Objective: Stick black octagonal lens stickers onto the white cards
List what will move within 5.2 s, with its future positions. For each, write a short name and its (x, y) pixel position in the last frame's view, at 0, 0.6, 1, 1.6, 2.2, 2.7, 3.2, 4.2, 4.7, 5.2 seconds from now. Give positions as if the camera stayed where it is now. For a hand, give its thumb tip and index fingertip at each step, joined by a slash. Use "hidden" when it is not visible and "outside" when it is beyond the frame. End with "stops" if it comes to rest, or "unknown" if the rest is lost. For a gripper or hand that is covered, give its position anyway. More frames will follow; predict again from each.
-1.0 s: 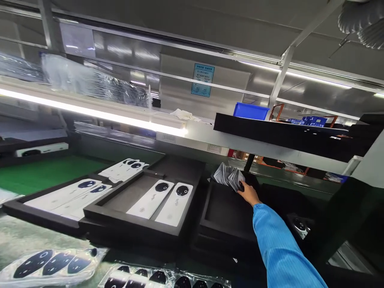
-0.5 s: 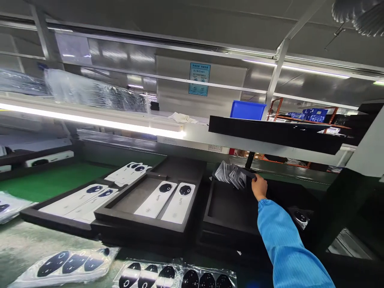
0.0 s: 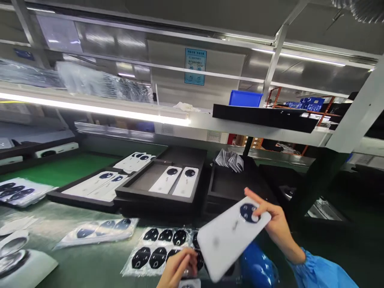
white card with octagonal lens: (233, 236) outside outside outside outside outside outside outside stops
white card with octagonal lens: (190, 284) (190, 284) (190, 284) (190, 284) (190, 284) outside outside outside outside outside
blue protective film: (249, 213) outside outside outside outside outside outside outside stops
right hand: (250, 210)/(251, 217) outside/(186, 265) outside outside outside outside outside outside outside outside

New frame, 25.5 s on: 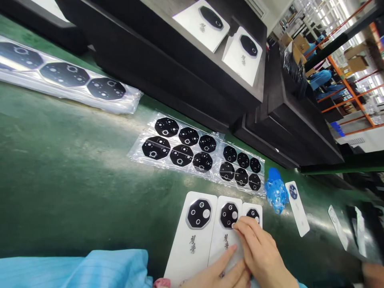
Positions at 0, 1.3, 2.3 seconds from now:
small white wipe: (235, 226) (229, 222) (224, 214)
left hand: (244, 285)/(249, 275) (236, 272)/(245, 264) (235, 268)/(243, 262)
right hand: (247, 233)/(233, 225) (240, 235)/(228, 223) (233, 227)/(223, 215)

